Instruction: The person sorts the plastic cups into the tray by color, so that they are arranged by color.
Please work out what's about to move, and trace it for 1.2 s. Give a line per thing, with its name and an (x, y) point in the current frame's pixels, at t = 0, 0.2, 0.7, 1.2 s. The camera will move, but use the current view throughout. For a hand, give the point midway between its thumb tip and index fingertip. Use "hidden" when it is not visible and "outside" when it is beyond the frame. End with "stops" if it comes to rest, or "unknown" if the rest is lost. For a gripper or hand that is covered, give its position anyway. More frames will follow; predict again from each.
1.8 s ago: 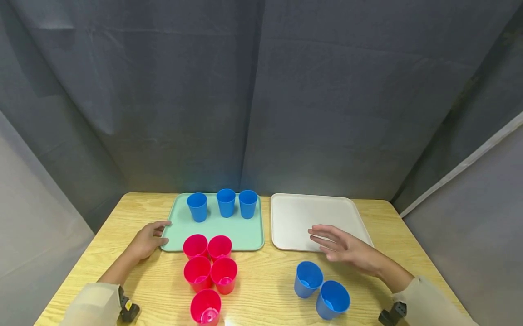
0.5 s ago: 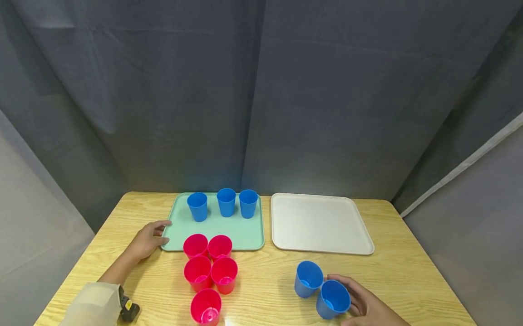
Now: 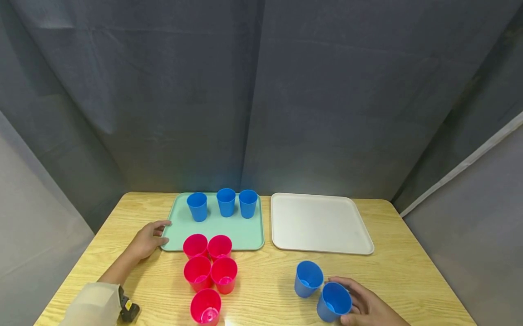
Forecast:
blue plastic cup: (334, 302) (340, 296) (342, 262) (319, 236)
right hand: (339, 287) (345, 283) (349, 252) (326, 228)

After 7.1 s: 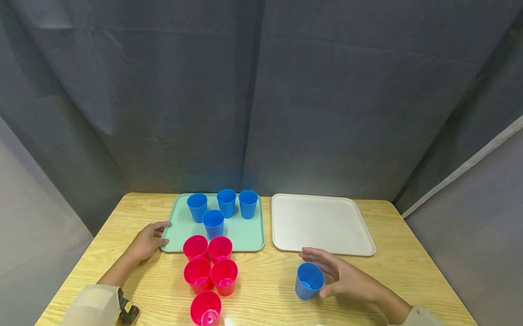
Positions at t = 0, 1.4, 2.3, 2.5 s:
blue plastic cup: (309, 281) (296, 263) (264, 236) (258, 232)
right hand: (315, 264) (298, 255) (267, 228) (261, 224)

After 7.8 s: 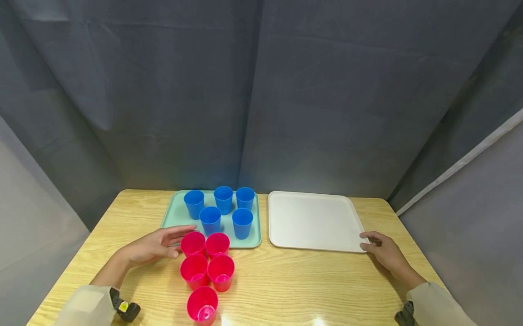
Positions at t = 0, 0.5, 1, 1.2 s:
red plastic cup: (193, 244) (193, 244) (190, 238) (191, 233)
left hand: (199, 237) (204, 239) (201, 231) (201, 225)

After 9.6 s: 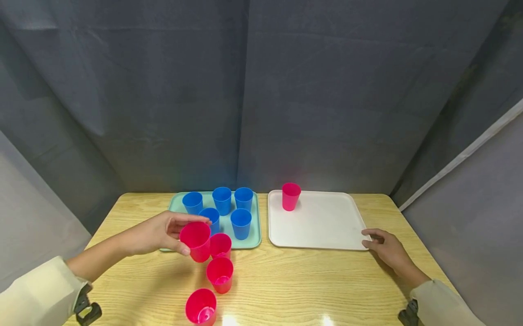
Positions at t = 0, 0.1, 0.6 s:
red plastic cup: (196, 241) (202, 237) (237, 232)
left hand: (211, 233) (217, 230) (250, 225)

